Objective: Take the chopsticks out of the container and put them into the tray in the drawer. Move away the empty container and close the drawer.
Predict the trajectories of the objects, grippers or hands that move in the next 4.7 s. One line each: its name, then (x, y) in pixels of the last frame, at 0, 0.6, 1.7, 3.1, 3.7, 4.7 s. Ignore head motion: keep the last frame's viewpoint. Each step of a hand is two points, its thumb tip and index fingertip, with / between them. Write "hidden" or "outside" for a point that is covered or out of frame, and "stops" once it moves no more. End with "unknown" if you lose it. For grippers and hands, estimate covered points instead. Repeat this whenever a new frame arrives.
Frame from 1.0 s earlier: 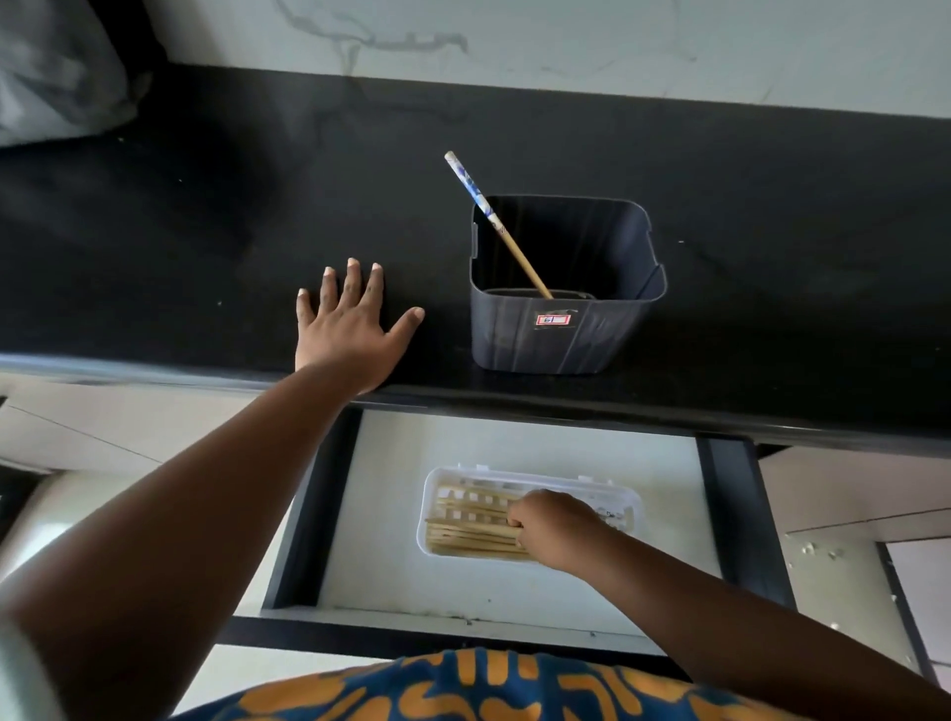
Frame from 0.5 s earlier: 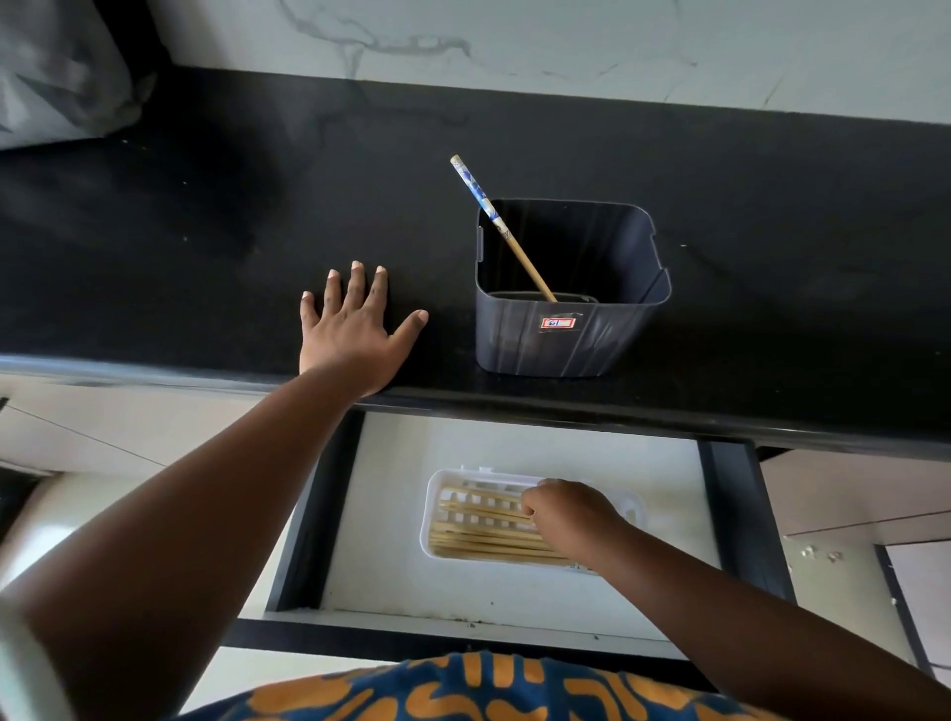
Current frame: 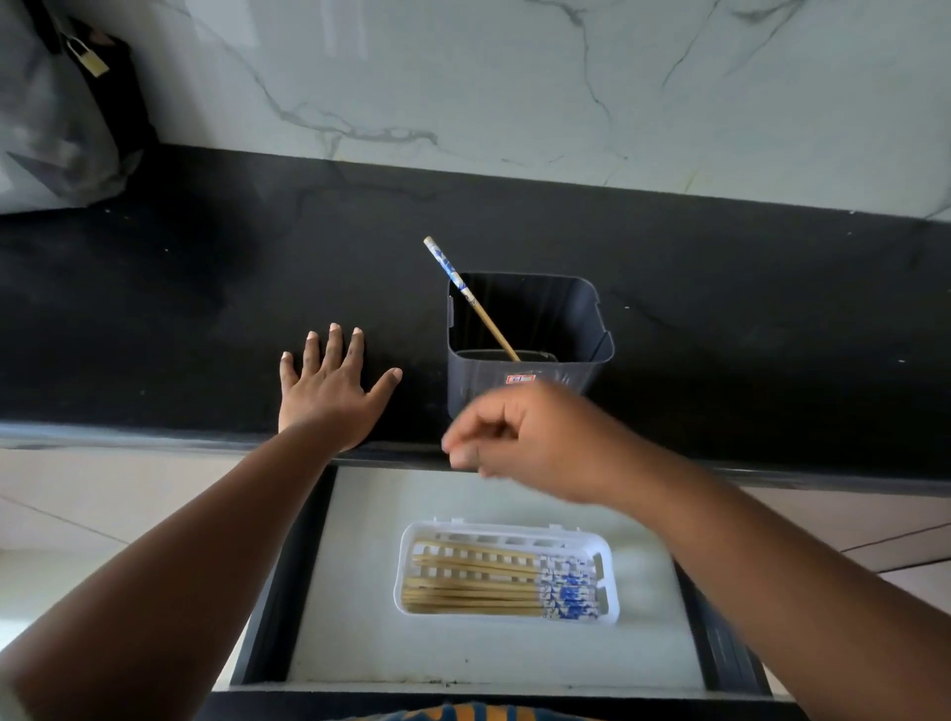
wooden chopstick with blue-patterned end: (474, 302) (467, 299) (610, 130) (519, 455) (493, 564) hidden
left hand: (394, 369)/(354, 328) (395, 370)/(354, 330) (481, 206)/(480, 196) (436, 175)/(406, 243) (398, 391)/(370, 346) (404, 473)/(364, 398)
right hand: (449, 457)/(445, 455) (504, 342)/(504, 350) outside (513, 463)/(511, 454) (518, 566)/(517, 573) (565, 606)/(566, 629)

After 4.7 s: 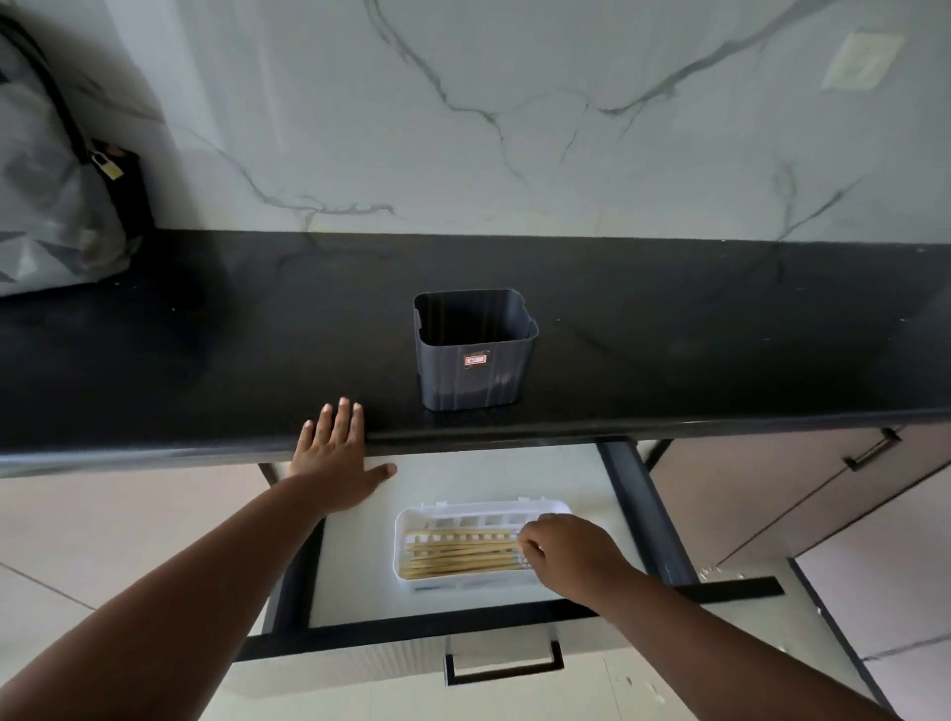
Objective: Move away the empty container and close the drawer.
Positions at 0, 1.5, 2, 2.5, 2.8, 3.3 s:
dark gray plastic container: (474, 349) (474, 349) (474, 349) (474, 349) (477, 326) (458, 273)
kitchen drawer with black handle: (483, 562) (475, 505) (476, 485) (476, 485) hidden hidden
left hand: (392, 454)/(355, 401) (449, 598)/(410, 530) (427, 530)/(427, 452) (367, 322)/(369, 319) (426, 271)/(459, 296) (413, 222)/(440, 246)
right hand: (532, 539)/(535, 559) (581, 548)/(554, 480) (568, 509)/(542, 466) (544, 304)/(537, 299) (518, 283)/(513, 286) (501, 237)/(500, 250)

